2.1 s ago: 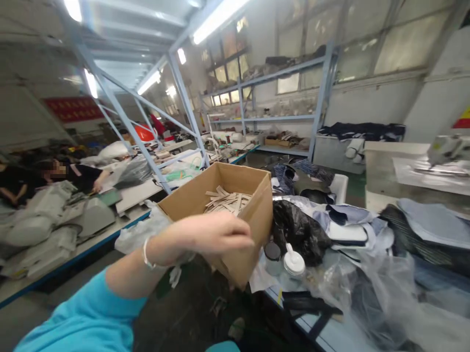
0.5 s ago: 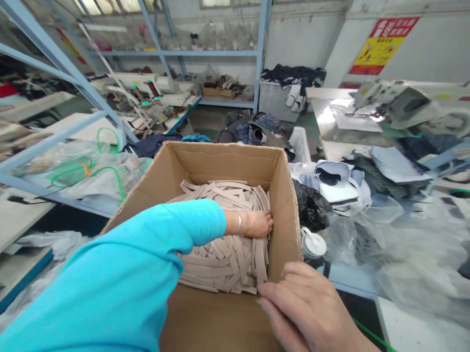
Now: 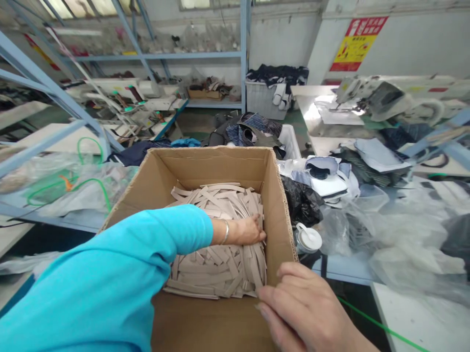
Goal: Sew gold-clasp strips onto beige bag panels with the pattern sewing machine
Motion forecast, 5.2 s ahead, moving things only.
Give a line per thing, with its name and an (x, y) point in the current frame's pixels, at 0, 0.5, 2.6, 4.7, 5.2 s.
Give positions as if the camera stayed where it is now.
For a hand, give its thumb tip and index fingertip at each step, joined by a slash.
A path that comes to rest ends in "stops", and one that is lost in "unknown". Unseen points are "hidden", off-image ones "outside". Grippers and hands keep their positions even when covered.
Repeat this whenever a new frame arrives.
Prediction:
open cardboard box: (213, 249) (202, 257) (319, 226) (319, 226) (214, 253)
bunch of beige strips: (256, 238) (245, 215) (442, 293) hidden hidden
left hand: (256, 236)/(259, 237) (218, 213)/(226, 202) unknown
right hand: (270, 300)/(256, 304) (274, 307)/(258, 314) outside unknown

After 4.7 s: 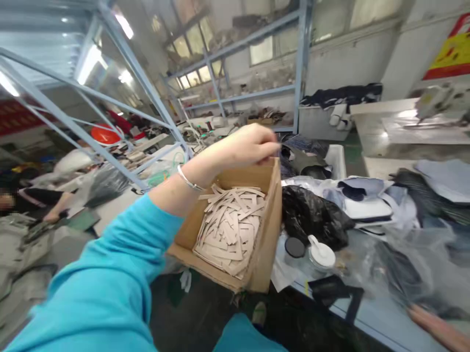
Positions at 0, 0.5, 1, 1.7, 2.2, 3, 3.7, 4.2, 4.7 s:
open cardboard box: (229, 223) (220, 214) (217, 213) (213, 212) (210, 211) (201, 211) (227, 218) hidden hidden
bunch of beige strips: hidden hidden (221, 196) (231, 210) (238, 199) (220, 181) (219, 162) hidden hidden
left hand: (252, 157)/(247, 166) (224, 206)/(226, 198) (227, 201)/(227, 196) (223, 223)/(231, 200) (224, 209)/(234, 200) (222, 176)/(227, 177) (223, 157)/(230, 159) unknown

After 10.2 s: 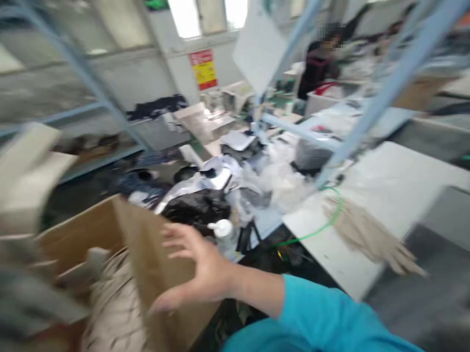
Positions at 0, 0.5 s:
bunch of beige strips: (233, 228) (382, 138)
right hand: (156, 318)/(162, 228) (356, 205)/(335, 188)

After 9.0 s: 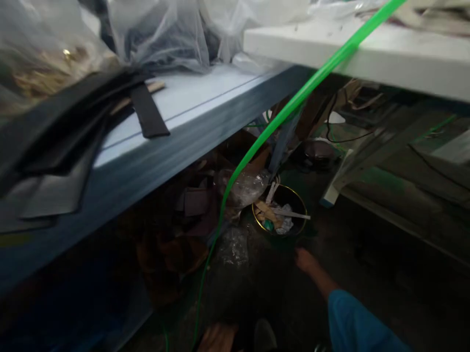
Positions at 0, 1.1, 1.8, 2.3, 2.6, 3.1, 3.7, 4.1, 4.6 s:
right hand: (289, 256)/(290, 251) (276, 259)/(279, 259) unknown

